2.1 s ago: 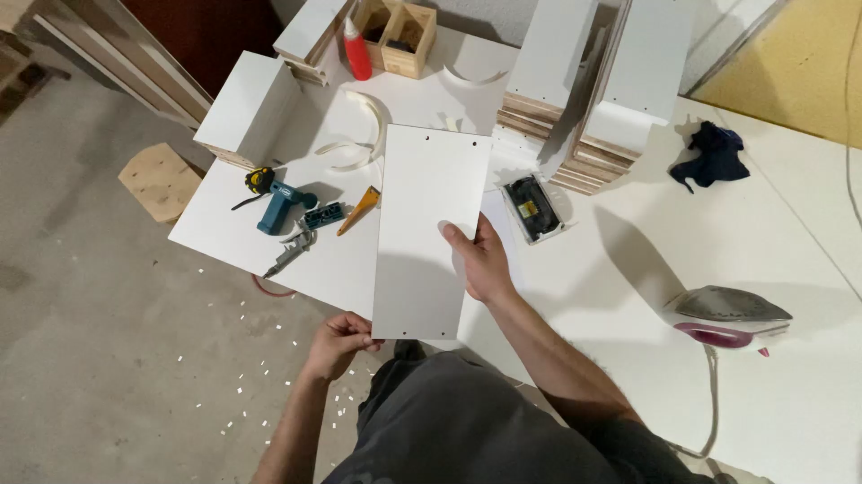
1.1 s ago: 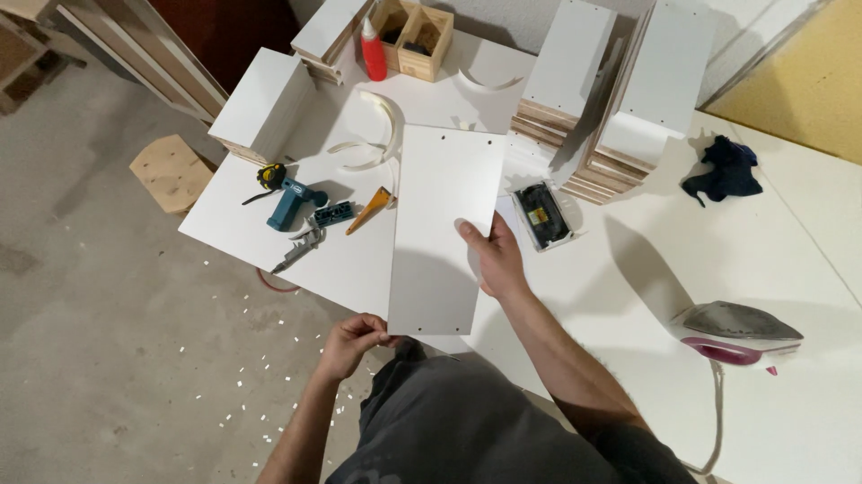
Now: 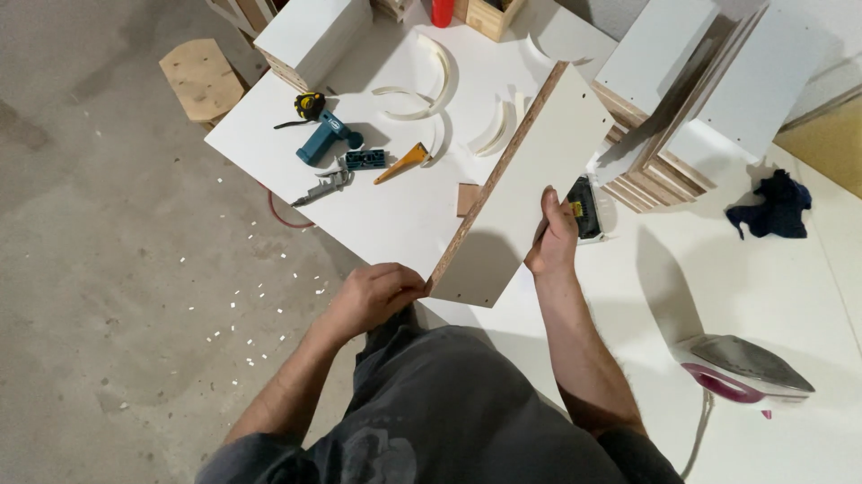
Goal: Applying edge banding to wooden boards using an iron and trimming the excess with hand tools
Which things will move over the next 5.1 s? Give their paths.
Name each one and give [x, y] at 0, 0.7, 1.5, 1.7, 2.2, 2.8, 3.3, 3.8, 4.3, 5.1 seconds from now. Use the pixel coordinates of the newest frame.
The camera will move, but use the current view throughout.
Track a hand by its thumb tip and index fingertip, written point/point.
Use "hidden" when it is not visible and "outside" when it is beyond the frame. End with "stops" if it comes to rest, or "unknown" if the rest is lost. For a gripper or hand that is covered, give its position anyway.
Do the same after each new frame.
white laminated board with drilled holes: [523, 188] [544, 189] [484, 234] [480, 252] [410, 247] [378, 209] stops
black hand sander: [585, 210] [585, 210] [585, 210] [585, 210] [585, 210] [466, 182] [414, 178] [420, 207] [423, 206] [425, 215]
left hand: [422, 290]/[422, 286] [413, 278]/[418, 270] [426, 232]/[423, 231] [439, 256]/[434, 246] [398, 251]/[380, 241] [384, 218]/[376, 208] stops
right hand: [551, 187]/[548, 174] [577, 194]/[563, 175] [491, 278]/[485, 288] [508, 265]/[542, 208] [534, 188]/[544, 180] [479, 166]/[474, 162] [437, 166]/[429, 160] [440, 188]/[434, 183] [443, 188]/[437, 183] [440, 198]/[436, 192]

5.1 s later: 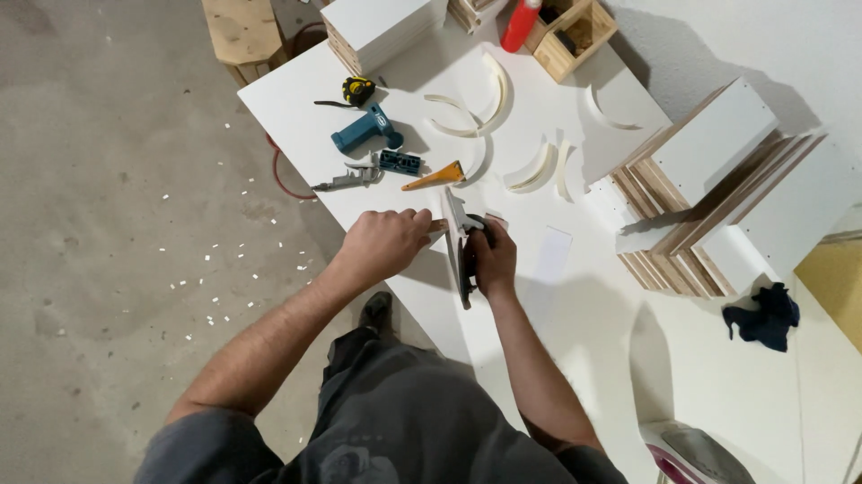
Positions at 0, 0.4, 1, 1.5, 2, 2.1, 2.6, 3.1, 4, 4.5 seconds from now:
white laminated board with drilled holes: [423, 229] [422, 230] [469, 271] [482, 307] [439, 321] [441, 315] [467, 312] [424, 267] [432, 240] [434, 237]
black hand sander: [461, 247] [470, 261] [590, 313] [606, 351] hidden hidden hidden [595, 312] [480, 230] [476, 237]
left hand: [424, 238]/[415, 229] [423, 241]/[414, 231] [401, 262]/[388, 250] [371, 306]/[368, 275] [230, 320]/[283, 309] [204, 311]/[287, 296] [257, 292]/[324, 265] [414, 282]/[387, 276] [429, 254]/[423, 237] [431, 251]/[425, 234]
right hand: [477, 232]/[473, 223] [482, 245]/[481, 238] [600, 301]/[612, 315] [563, 324]/[565, 308] [540, 325]/[527, 301] [548, 322]/[525, 294] [551, 317]/[548, 306] [576, 306]/[614, 306] [502, 217]/[494, 210] [496, 223]/[489, 220]

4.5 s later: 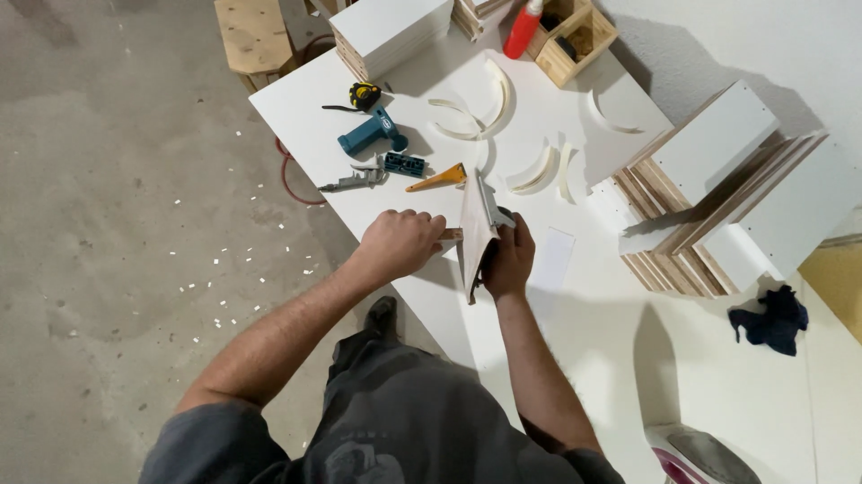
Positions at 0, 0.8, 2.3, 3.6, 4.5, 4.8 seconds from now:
white laminated board with drilled holes: [439, 235] [438, 235] [439, 236] [424, 224] [507, 298] [471, 315]
black hand sander: [481, 235] [470, 233] [469, 223] [558, 277] [601, 328] [601, 328]
left hand: [436, 249]/[431, 232] [435, 247]/[430, 232] [438, 248]/[428, 234] [426, 244]/[415, 228] [401, 281]/[394, 256] [340, 327]/[350, 247]
right hand: [499, 222]/[493, 219] [490, 214]/[480, 222] [486, 201]/[477, 212] [576, 267]/[575, 278] [587, 327]/[581, 312] [577, 346]/[558, 311]

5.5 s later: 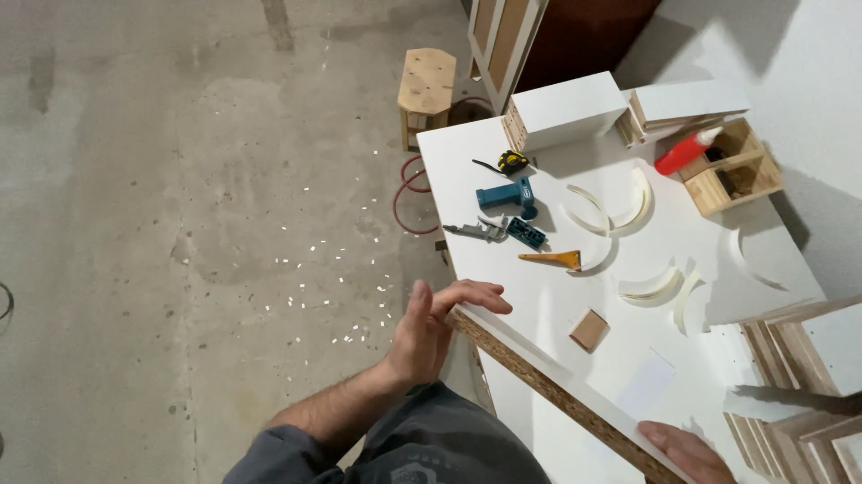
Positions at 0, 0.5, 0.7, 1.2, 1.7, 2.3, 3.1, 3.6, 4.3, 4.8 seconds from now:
white laminated board with drilled holes: [568, 397] [601, 402] [598, 396] [587, 397] [644, 384] [608, 366] [579, 351] [501, 337] [534, 345] [542, 303]
black hand sander: [673, 481] [673, 481] [673, 481] [673, 481] [673, 481] [673, 481] [673, 481] [680, 470] [697, 434] [697, 434]
left hand: [434, 282]/[496, 311] [476, 308]/[504, 296] [489, 320]/[493, 295] [488, 328]/[485, 298] [496, 294]/[490, 280] [503, 301]/[502, 272] [515, 281]/[505, 283] [460, 293]/[454, 296] [486, 288]/[476, 294] [499, 246]/[489, 250]
right hand: outside/[661, 442] [664, 453]/[664, 439] [661, 456]/[682, 458] [663, 448]/[670, 451] outside/[711, 470] [700, 480]/[713, 441] [711, 432]/[693, 417] [680, 473]/outside [651, 404]/[635, 388] [593, 414]/[622, 428]

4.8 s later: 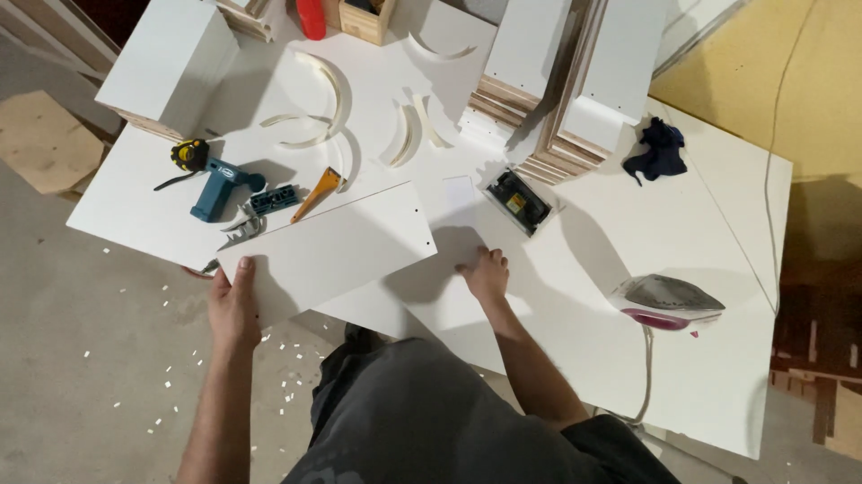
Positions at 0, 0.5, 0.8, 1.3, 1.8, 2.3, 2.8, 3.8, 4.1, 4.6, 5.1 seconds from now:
white laminated board with drilled holes: [330, 253] [318, 247] [345, 237] [415, 251] [410, 260] [408, 260] [414, 257] [436, 265] [435, 265] [437, 262] [428, 252]
white sheet of paper: [465, 218] [457, 190] stops
left hand: [241, 257]/[242, 265] [227, 248]/[230, 255] [248, 217]/[256, 225] [332, 251]/[335, 234] [347, 275]/[342, 261] [335, 278]/[330, 263] [409, 267]/[408, 254] [407, 284]/[402, 256] [408, 283]/[402, 254] [363, 244]/[364, 226] [427, 167]/[433, 155]
right hand: [456, 265]/[480, 250] [442, 212]/[436, 214] [430, 248]/[435, 238] [482, 260]/[493, 258] [470, 257]/[474, 245] [466, 258]/[473, 249] [476, 255]/[482, 240] [453, 273]/[456, 243] [453, 274]/[457, 242] [462, 268]/[467, 244] [456, 256]/[460, 237]

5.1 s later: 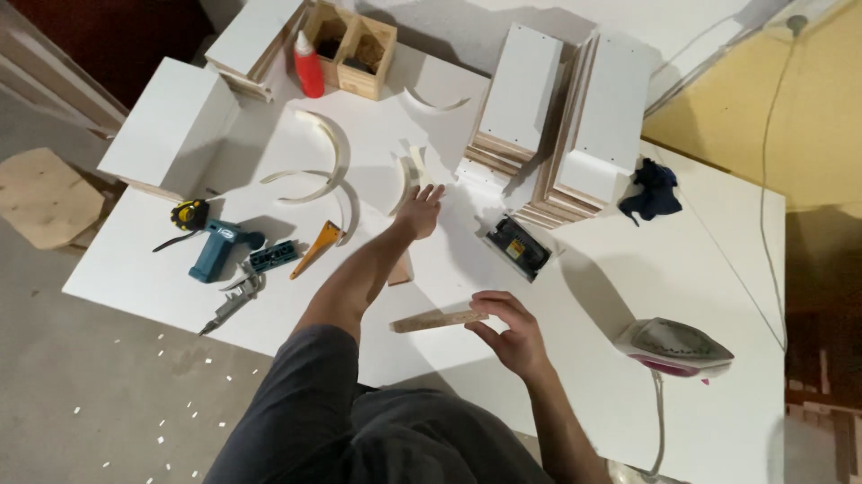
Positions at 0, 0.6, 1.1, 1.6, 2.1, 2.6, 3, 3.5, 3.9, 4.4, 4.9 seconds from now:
white laminated board with drilled holes: [439, 321] [450, 325] [456, 326] [455, 341] [454, 339] [463, 336] [463, 339] hidden hidden hidden hidden
white sheet of paper: [462, 239] [462, 239] [462, 239] [462, 239] [462, 239] [468, 243] [477, 236] [484, 320] [476, 326] [471, 330] [470, 336]
short white edge banding strip: [422, 171] [474, 283] [458, 325] [454, 328] [453, 330] [462, 328] [462, 329] hidden hidden hidden hidden
left hand: [430, 218]/[436, 205] [428, 261]/[426, 244] [415, 327]/[404, 325] [421, 344]/[422, 330] [416, 343]/[420, 337] [417, 341]/[422, 338] [417, 341]/[421, 336] [419, 361]/[410, 344] [412, 336]/[410, 348] [403, 347]/[409, 311] [402, 355]/[408, 330]
right hand: [468, 324]/[472, 305] [475, 329]/[478, 307] [481, 326]/[482, 311] [490, 330]/[489, 326] [488, 331]/[485, 323] [484, 284]/[494, 270] [498, 271]/[501, 258] [550, 332]/[539, 298] [520, 330]/[514, 326] [476, 344]/[471, 339] [475, 344]/[471, 341]

